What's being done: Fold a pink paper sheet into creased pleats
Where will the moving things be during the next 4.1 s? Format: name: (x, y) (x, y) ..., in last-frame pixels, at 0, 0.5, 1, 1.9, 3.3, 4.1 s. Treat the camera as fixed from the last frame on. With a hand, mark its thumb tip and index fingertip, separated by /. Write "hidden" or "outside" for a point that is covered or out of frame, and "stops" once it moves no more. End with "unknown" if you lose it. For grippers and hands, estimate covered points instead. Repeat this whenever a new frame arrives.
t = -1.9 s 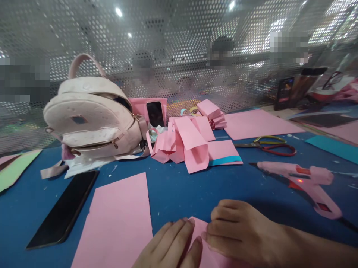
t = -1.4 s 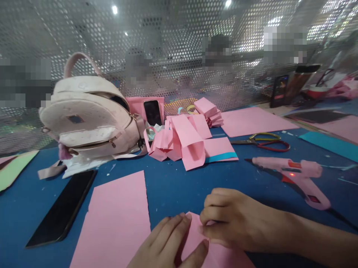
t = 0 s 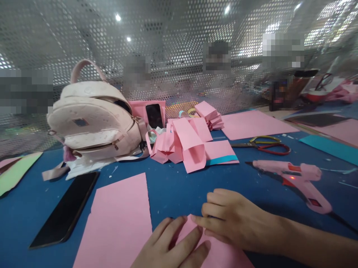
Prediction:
creased pink paper sheet: (213, 255) (214, 265) outside outside (176, 203) (171, 188)
left hand: (195, 253)/(207, 243) outside/(208, 243) (205, 267)/(216, 256) (199, 231)/(194, 242) (154, 213)/(160, 203) (167, 233)/(153, 238)
right hand: (204, 225)/(197, 224) (223, 230)/(211, 230) (228, 230)/(229, 237) (211, 222)/(210, 229) (215, 189)/(213, 155) (220, 219)/(209, 219)

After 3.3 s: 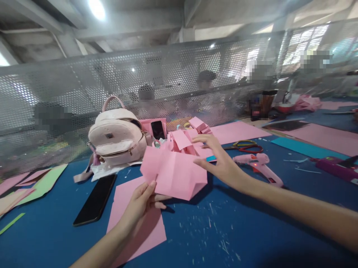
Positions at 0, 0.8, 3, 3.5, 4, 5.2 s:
creased pink paper sheet: (175, 174) (172, 168) (175, 171) (176, 173) (175, 175) (203, 191)
left hand: (162, 181)/(166, 183) (170, 190)/(162, 201) unknown
right hand: (193, 161)/(192, 145) (198, 179)/(197, 188) (195, 174)/(199, 183) (195, 175)/(200, 182) (197, 174)/(202, 183) (185, 219)/(192, 238)

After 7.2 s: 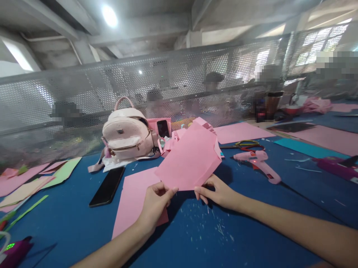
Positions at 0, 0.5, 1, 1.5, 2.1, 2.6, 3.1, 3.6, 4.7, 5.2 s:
creased pink paper sheet: (189, 159) (179, 164) (178, 166) (183, 165) (182, 160) (179, 162) (167, 174) (164, 176) (161, 180) (155, 180)
left hand: (180, 186)/(171, 197) (184, 185)/(182, 195) (184, 185)/(181, 200) (187, 189)/(183, 199) (182, 187)/(179, 193) (165, 174)/(162, 183) (190, 203)/(184, 195) (185, 192)/(179, 212) (187, 195)/(185, 210) (182, 192)/(186, 210)
right hand: (191, 190)/(198, 200) (187, 198)/(189, 205) (185, 196)/(188, 202) (189, 197)/(192, 201) (192, 188)/(196, 194) (206, 155)/(207, 166) (191, 179)/(196, 181) (184, 195)/(187, 198) (184, 193)/(187, 196) (195, 170)/(201, 174)

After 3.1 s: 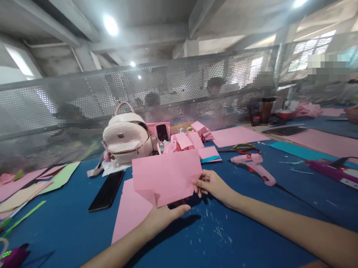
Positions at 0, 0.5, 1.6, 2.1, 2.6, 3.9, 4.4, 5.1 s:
creased pink paper sheet: (167, 177) (164, 179) (160, 183) (155, 183) (156, 185) (158, 184) (158, 182) (160, 181)
left hand: (188, 205)/(183, 198) (184, 195)/(178, 215) (186, 198)/(184, 213) (181, 195)/(185, 213) (185, 200)/(187, 211) (185, 200)/(186, 211) (184, 194)/(190, 209) (182, 193)/(181, 222)
right hand: (190, 182)/(194, 184) (183, 198)/(186, 201) (183, 196)/(186, 199) (194, 173)/(199, 177) (187, 190)/(191, 191) (187, 191)/(190, 193) (191, 180)/(199, 183) (186, 192)/(188, 194)

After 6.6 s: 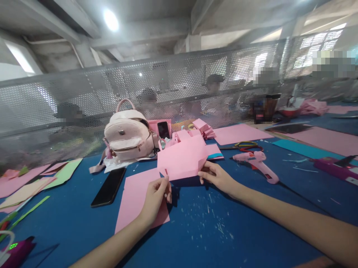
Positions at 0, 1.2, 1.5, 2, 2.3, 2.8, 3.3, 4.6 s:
creased pink paper sheet: (182, 159) (179, 164) (179, 165) (179, 165) (179, 165) (177, 165) (179, 157) (177, 157)
left hand: (170, 175)/(170, 193) (159, 170)/(161, 185) (158, 170)/(163, 179) (155, 170)/(160, 174) (156, 171)/(161, 172) (172, 178)/(162, 175) (168, 174)/(165, 174) (162, 171)/(163, 170)
right hand: (195, 172)/(198, 173) (194, 179)/(198, 180) (193, 180)/(197, 181) (194, 180)/(198, 181) (194, 179)/(197, 180) (193, 181)/(193, 182) (196, 172)/(198, 172) (197, 166)/(199, 172)

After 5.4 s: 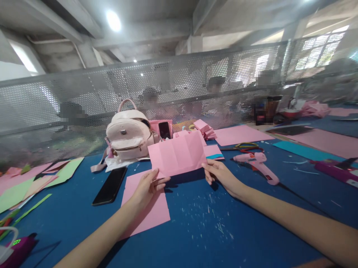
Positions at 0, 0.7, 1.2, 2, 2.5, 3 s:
creased pink paper sheet: (177, 156) (178, 159) (184, 166) (191, 190) (179, 186) (178, 160)
left hand: (158, 169)/(160, 170) (167, 173)/(165, 175) (168, 172)/(166, 176) (167, 174)/(166, 177) (162, 168)/(165, 170) (166, 173)/(165, 170)
right hand: (200, 163)/(205, 170) (201, 164)/(204, 169) (204, 164)/(206, 172) (203, 174)/(203, 170) (197, 176)/(198, 175) (196, 170)/(198, 172)

